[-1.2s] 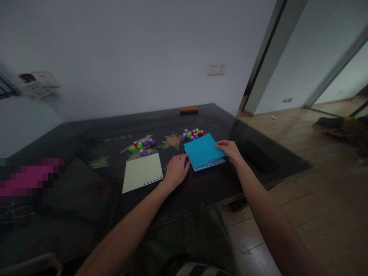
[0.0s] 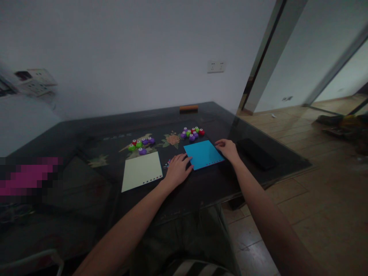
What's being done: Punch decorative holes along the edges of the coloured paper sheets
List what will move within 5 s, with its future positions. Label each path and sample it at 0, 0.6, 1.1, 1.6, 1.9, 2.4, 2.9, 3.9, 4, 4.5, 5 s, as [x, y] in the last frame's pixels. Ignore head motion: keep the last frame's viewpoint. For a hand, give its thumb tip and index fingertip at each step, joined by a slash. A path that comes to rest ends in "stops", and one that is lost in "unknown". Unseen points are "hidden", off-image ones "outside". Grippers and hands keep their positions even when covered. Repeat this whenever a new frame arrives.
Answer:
right hand: [218, 147]/[216, 144] [217, 148]/[214, 145] [217, 148]/[215, 144] [217, 147]/[215, 143] [216, 145]/[214, 142] [202, 138]/[200, 136] [157, 147]/[156, 145] [149, 164]/[151, 154] [150, 164]/[150, 153] [150, 164]/[148, 153] [152, 158]/[146, 148]

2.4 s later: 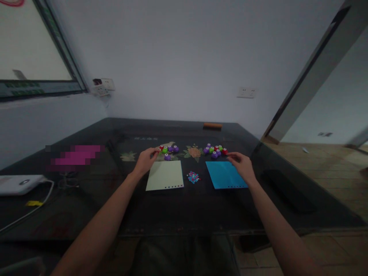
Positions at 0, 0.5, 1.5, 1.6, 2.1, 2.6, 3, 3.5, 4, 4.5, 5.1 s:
pale green paper sheet: [165, 175] [165, 175] [165, 175] [165, 175] [165, 175] [166, 173] [168, 171] [178, 151] [173, 144] [172, 145] [170, 147]
left hand: [157, 154]/[161, 153] [157, 161]/[160, 159] [162, 170]/[161, 160] [162, 170]/[161, 161] [162, 170]/[161, 160] [162, 170]/[160, 161] [161, 160]/[158, 153] [172, 166]/[172, 166] [170, 160]/[169, 164] [170, 161]/[170, 163] [168, 161]/[169, 160]
right hand: [229, 158]/[226, 155] [183, 156]/[181, 155] [172, 171]/[174, 161] [172, 171]/[174, 161] [172, 171]/[173, 160] [176, 165]/[173, 155] [176, 161]/[174, 159] [191, 144]/[190, 144] [185, 149]/[185, 149] stops

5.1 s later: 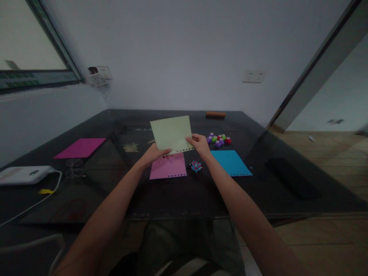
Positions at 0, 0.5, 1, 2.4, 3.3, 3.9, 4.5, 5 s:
pale green paper sheet: [172, 136] [146, 124] [146, 125] [168, 130] [181, 133] [181, 134] [189, 137] [184, 136]
purple craft punch: [170, 146] [170, 146] [170, 148] [193, 150] [196, 152] stops
left hand: [171, 150]/[171, 149] [158, 139]/[156, 134] [159, 139]/[157, 135] [175, 147]/[175, 148] [186, 152]/[185, 153] [188, 153]/[187, 149] [188, 154]/[188, 151] [189, 155]/[189, 148]
right hand: [186, 138]/[186, 137] [187, 137]/[185, 141] [171, 146]/[172, 144] [188, 155]/[189, 148] [194, 155]/[195, 149] stops

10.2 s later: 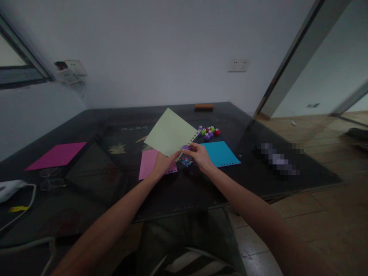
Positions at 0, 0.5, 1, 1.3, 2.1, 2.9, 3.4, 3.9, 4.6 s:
pale green paper sheet: [170, 133] [169, 132] [164, 130] [164, 130] [163, 131] [165, 130] [165, 131] [167, 132] [173, 134]
purple craft punch: [185, 148] [183, 147] [186, 145] [189, 142] [182, 155] [187, 148] [191, 144] [192, 136] [219, 134]
left hand: [179, 152]/[178, 144] [177, 150]/[176, 144] [174, 148]/[173, 143] [175, 148]/[173, 142] [173, 148]/[174, 149] [173, 147]/[173, 149] [172, 148]/[172, 153] [173, 150]/[173, 155] [177, 152]/[176, 156]
right hand: [182, 151]/[182, 145] [181, 152]/[182, 146] [185, 147]/[183, 143] [191, 141]/[187, 140] [180, 158]/[180, 159] [185, 150]/[182, 146] [187, 149]/[188, 141] [191, 140]/[191, 135] [217, 135]/[218, 132]

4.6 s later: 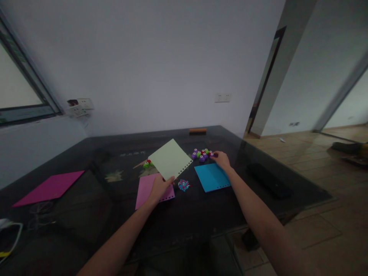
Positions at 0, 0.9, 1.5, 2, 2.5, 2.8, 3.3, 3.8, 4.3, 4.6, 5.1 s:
pale green paper sheet: [170, 159] [172, 161] [172, 161] [173, 160] [173, 160] [173, 161] [176, 162] [190, 167] [194, 167] [201, 162] [215, 168]
left hand: [174, 177]/[173, 180] [175, 178]/[174, 181] [175, 177]/[174, 181] [175, 178]/[174, 180] [175, 178]/[174, 183] [175, 178]/[175, 180] [177, 179]/[177, 179] [180, 179]/[181, 180] [180, 178]/[180, 178] [188, 167]/[188, 170] [199, 171]/[198, 167]
right hand: [212, 157]/[212, 154] [212, 159]/[211, 154] [217, 158]/[217, 155] [213, 149]/[212, 149] [211, 150]/[211, 149] [212, 151]/[212, 150] [209, 156]/[207, 154] [203, 167]/[203, 164] [207, 163]/[207, 162] [213, 159]/[214, 157] [224, 164]/[224, 162]

